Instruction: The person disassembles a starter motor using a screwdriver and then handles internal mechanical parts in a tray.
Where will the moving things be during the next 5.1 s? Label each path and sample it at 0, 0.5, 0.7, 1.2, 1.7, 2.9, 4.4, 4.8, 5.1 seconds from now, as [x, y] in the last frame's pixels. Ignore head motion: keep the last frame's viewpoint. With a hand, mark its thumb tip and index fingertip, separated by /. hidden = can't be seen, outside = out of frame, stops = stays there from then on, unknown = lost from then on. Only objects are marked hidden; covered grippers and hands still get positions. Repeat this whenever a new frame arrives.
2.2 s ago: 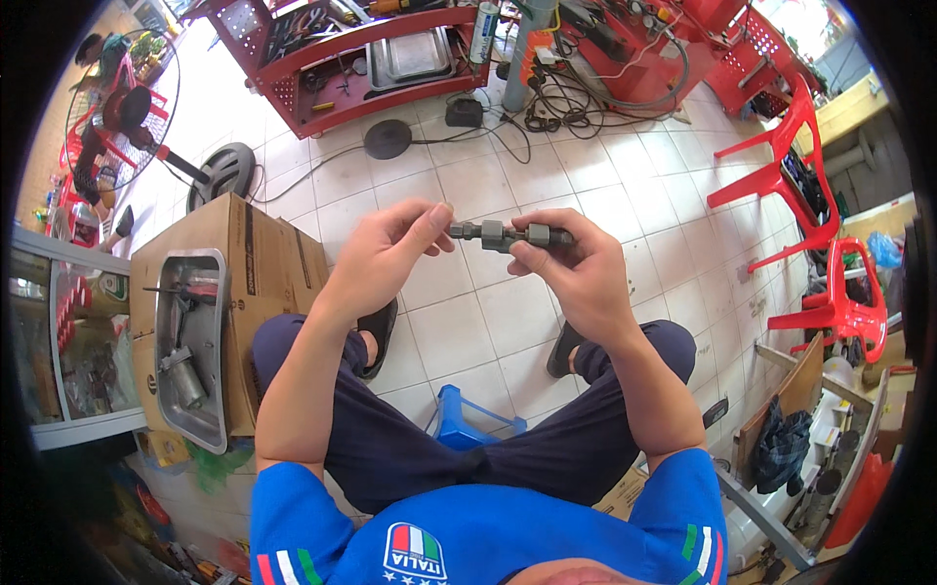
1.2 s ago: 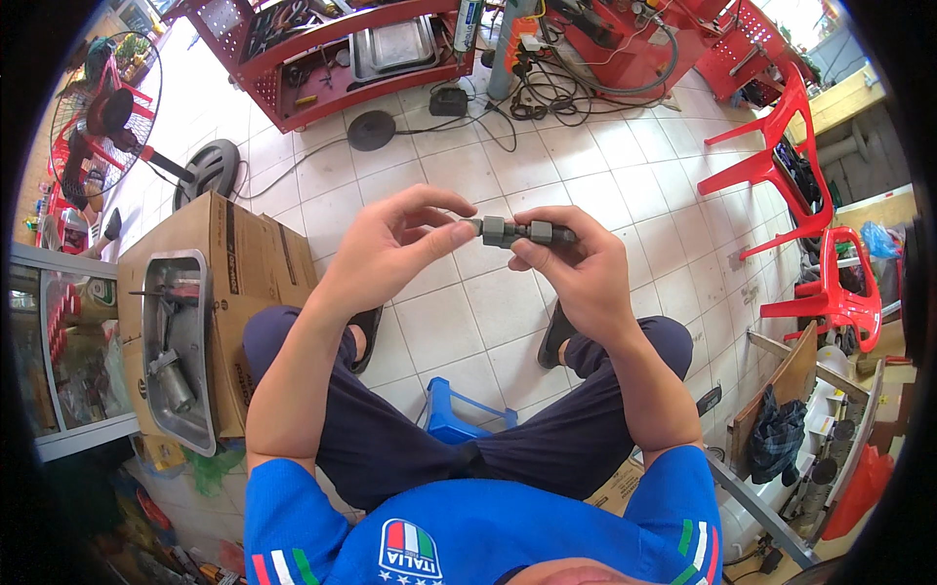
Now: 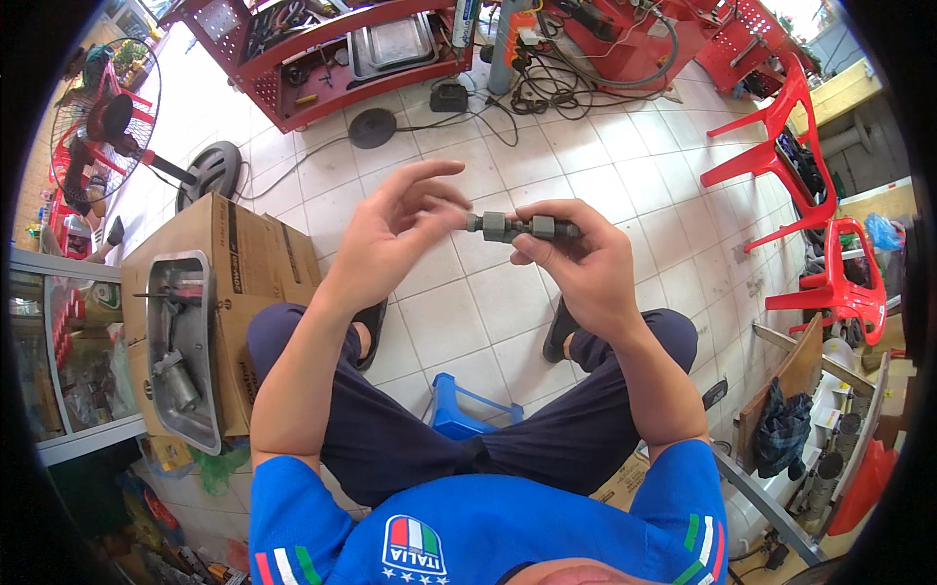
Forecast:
left hand: [454, 223]/[453, 164] [456, 227]/[455, 171] [475, 240]/[463, 165] [468, 235]/[461, 171] [468, 232]/[458, 163] [460, 216]/[454, 163] [456, 232]/[464, 206] [446, 237]/[461, 216] [452, 246]/[460, 213]

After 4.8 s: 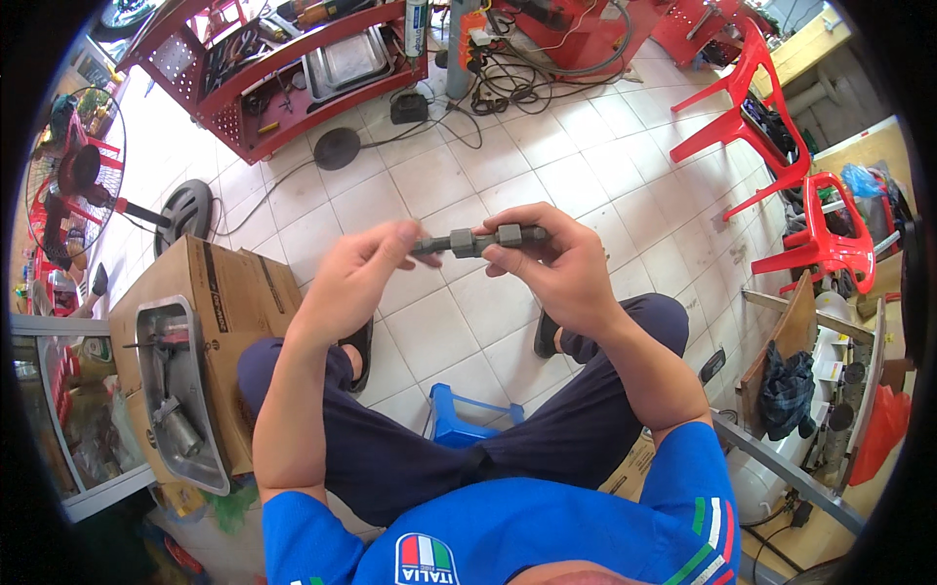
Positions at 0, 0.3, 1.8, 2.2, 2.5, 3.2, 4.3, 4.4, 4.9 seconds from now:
dark metal tool with hex nuts and threaded bolt: [482, 240] [477, 242] [480, 239] [481, 238] [483, 237] [479, 245] [459, 231] [463, 234] [456, 230]
left hand: [416, 253]/[428, 229] [423, 261]/[427, 227] [426, 254]/[428, 232] [433, 260]/[429, 213] [427, 248]/[434, 224] [455, 272]/[453, 221] [444, 244]/[448, 218] stops
right hand: [492, 255]/[489, 224] [489, 256]/[485, 228] [490, 255]/[487, 227] [492, 255]/[489, 226] [493, 255]/[490, 226] [488, 260]/[484, 228] [514, 229]/[511, 200] [510, 238]/[508, 211] [512, 230]/[509, 209]

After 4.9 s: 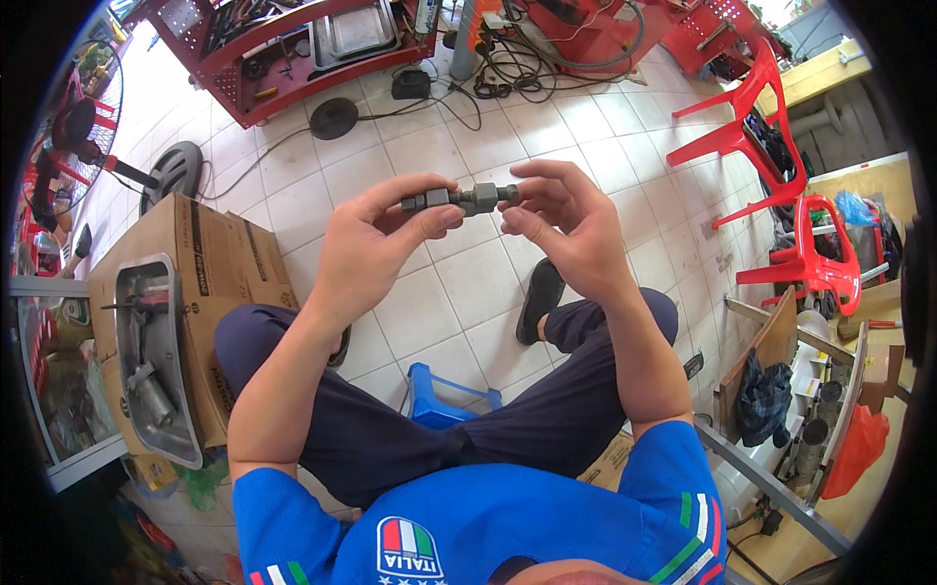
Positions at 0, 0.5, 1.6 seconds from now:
dark metal tool with hex nuts and threaded bolt: [460, 199] [470, 200] [121, 284]
left hand: [448, 212]/[449, 184] [455, 212]/[460, 187] [115, 287]/[118, 272]
right hand: [517, 204]/[515, 184] [520, 205]/[520, 180] [492, 165]/[485, 156]

